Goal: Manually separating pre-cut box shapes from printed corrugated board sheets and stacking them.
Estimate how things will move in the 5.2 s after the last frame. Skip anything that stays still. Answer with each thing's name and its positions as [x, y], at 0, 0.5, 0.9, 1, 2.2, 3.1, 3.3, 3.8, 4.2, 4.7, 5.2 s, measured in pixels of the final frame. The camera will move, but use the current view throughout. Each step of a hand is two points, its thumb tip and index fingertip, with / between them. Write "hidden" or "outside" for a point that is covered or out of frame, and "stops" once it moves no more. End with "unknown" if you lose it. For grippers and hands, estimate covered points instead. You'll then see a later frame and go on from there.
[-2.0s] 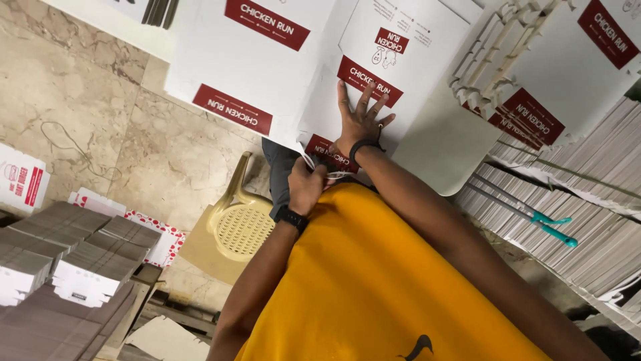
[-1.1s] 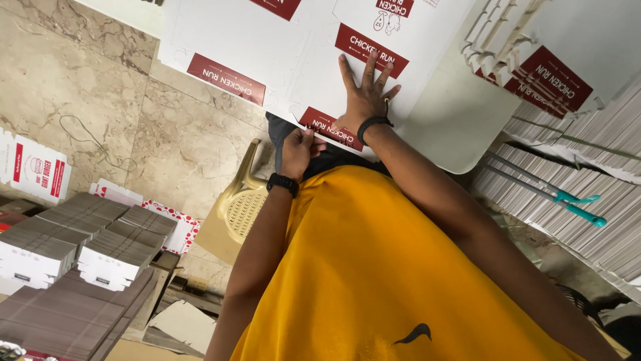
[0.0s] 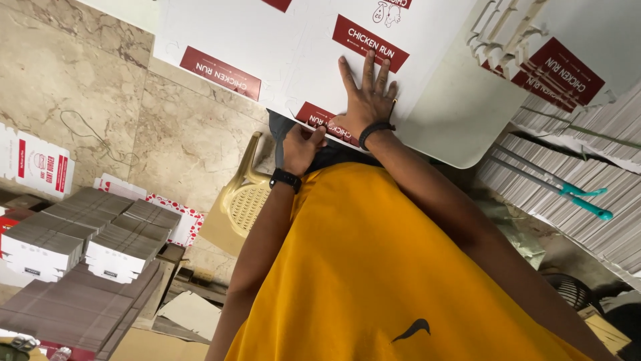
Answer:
bundle of white Chicken Run printed die-cut sheets: [311, 22] [312, 20] [309, 19] [311, 17] [313, 24] [325, 11] [333, 2] [324, 11] [330, 3] [323, 10] [324, 10]
left hand: [324, 126]/[314, 137] [320, 133]/[314, 132] [312, 141]/[310, 143] [314, 137]/[310, 141] [428, 46]/outside [423, 49]/outside [405, 38]/outside [420, 35]/outside [401, 48]/outside [403, 86]/[411, 2] [412, 81]/[412, 3]
right hand: [333, 123]/[343, 58] [413, 109]/[419, 108] [437, 41]/[433, 51] [434, 34]/[435, 46] [427, 51]/[437, 56] [449, 22]/[452, 27] [433, 23]/[441, 27] outside outside/[426, 7] [427, 49]/[425, 64] [456, 34]/[418, 69]

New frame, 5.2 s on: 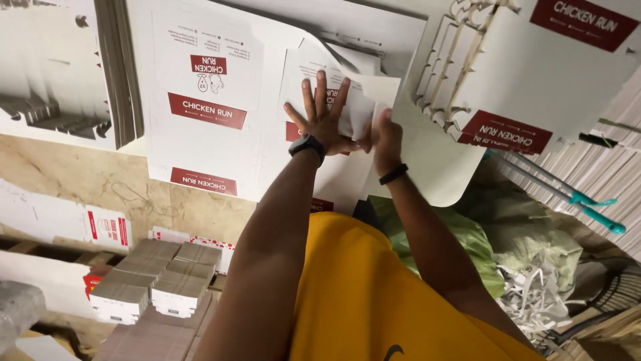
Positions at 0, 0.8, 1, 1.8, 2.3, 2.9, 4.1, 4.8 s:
left hand: [363, 149]/[346, 82] [362, 154]/[344, 79] [352, 154]/[342, 80] [353, 187]/[339, 120] [349, 181]/[338, 120] [342, 188]/[335, 122] [310, 191]/[341, 152] [319, 207]/[340, 150]
right hand: [387, 110]/[362, 142] [375, 132]/[378, 149] [359, 172]/[367, 169] [369, 169]/[362, 176] [361, 205]/[346, 216] [368, 212]/[363, 206] [346, 213]/[339, 205] [344, 208]/[324, 203]

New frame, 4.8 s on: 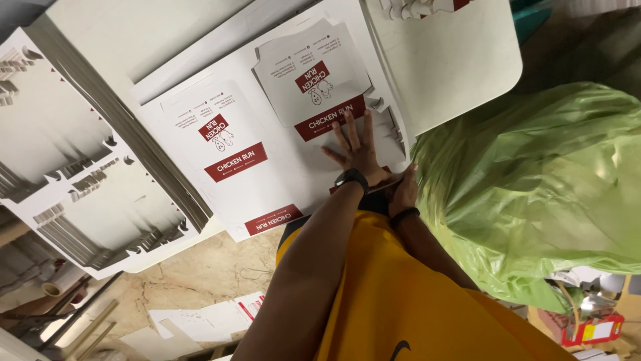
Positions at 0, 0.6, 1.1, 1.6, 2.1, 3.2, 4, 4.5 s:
left hand: [385, 177]/[364, 112] [387, 177]/[364, 115] [389, 172]/[363, 114] [385, 173]/[365, 114] [388, 170]/[367, 114] [373, 162]/[367, 105] [393, 157]/[373, 107] [391, 165]/[369, 114]
right hand: [413, 163]/[392, 173] [410, 162]/[399, 183] [411, 157]/[404, 182] [414, 160]/[404, 168] [413, 157]/[405, 171] [398, 164]/[407, 168] [393, 169]/[422, 188] [389, 174]/[416, 193]

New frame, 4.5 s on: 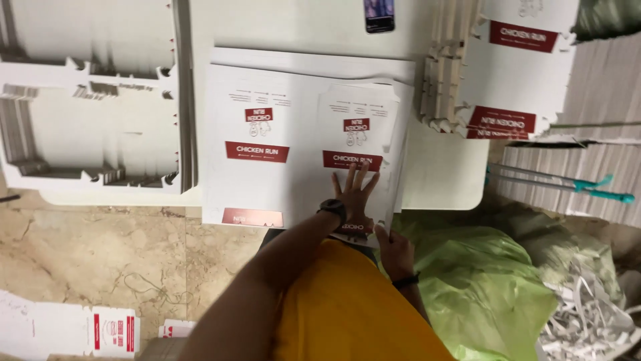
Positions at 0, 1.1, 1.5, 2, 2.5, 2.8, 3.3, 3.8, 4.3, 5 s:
bundle of white Chicken Run printed die-cut sheets: [304, 152] [305, 152] [305, 153] [289, 151] [295, 158] [293, 156] [289, 142] [276, 145] [268, 157] [305, 152]
left hand: [376, 222]/[377, 175] [333, 112]/[330, 80] [333, 108]/[331, 85] [325, 141]/[325, 144] [320, 120]/[320, 112] [312, 131]/[317, 131] [291, 140]/[288, 144] [311, 125]/[305, 126] [313, 161]/[313, 156] [301, 183]/[294, 192]
right hand: [376, 225]/[389, 251] [395, 224]/[403, 227] [331, 138]/[332, 159] [336, 144]/[336, 159] [325, 164]/[330, 176] [318, 161]/[328, 171] [324, 161]/[334, 168] [323, 173]/[325, 182] [309, 198]/[320, 208] [305, 195]/[320, 204]

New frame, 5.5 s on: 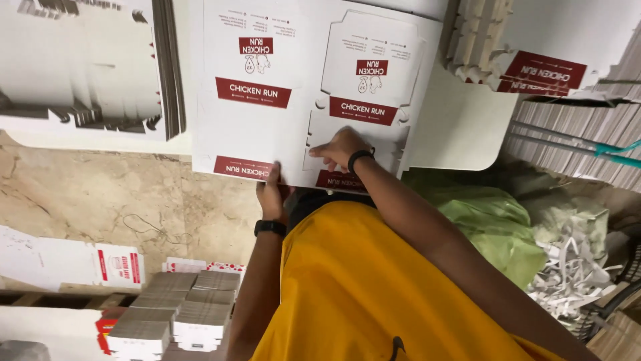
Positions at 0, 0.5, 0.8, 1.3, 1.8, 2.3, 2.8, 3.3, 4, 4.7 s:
left hand: [281, 160]/[280, 172] [291, 170]/[291, 171] [307, 181]/[303, 186] [319, 182]/[307, 201] [316, 172]/[301, 173] [322, 183]/[323, 189] [324, 181]/[330, 192] [321, 186]/[322, 193] [293, 169]/[300, 186] [293, 174]/[298, 194]
right hand: [311, 154]/[325, 163] [312, 163]/[323, 167] [313, 157]/[320, 161] [320, 152]/[320, 158] [310, 165]/[322, 172] [312, 185]/[328, 188] [309, 186]/[326, 188] [308, 182]/[325, 188] [308, 185]/[327, 187] [318, 187]/[328, 190]

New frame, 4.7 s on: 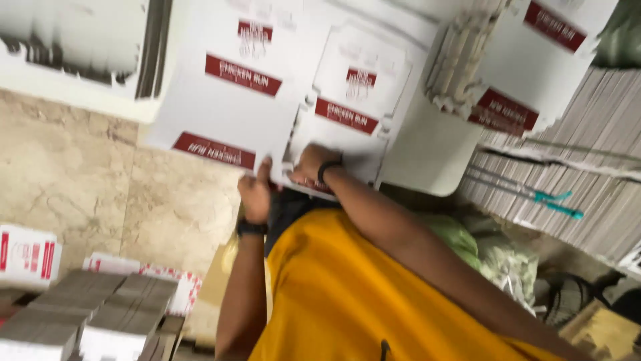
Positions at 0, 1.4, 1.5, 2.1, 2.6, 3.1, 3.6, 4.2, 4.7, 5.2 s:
bundle of white Chicken Run printed die-cut sheets: [298, 92] [304, 90] [304, 91] [305, 92] [304, 91] [305, 88] [297, 93] [301, 91] [290, 85] [287, 83]
left hand: [267, 162]/[268, 185] [279, 172]/[279, 178] [281, 173]/[279, 178] [286, 173]/[280, 177] [286, 174]/[281, 179] [284, 175]/[277, 177] [298, 187]/[297, 186] [345, 212]/[385, 171] [314, 188]/[341, 151] [297, 190]/[312, 145]
right hand: [291, 179]/[301, 184] [387, 135]/[391, 115] [390, 134]/[394, 114] [400, 128]/[407, 103] [383, 140]/[395, 107] [367, 176]/[397, 160] [364, 188]/[377, 180] [349, 179]/[361, 174] [354, 190]/[359, 190] [349, 180]/[348, 182]

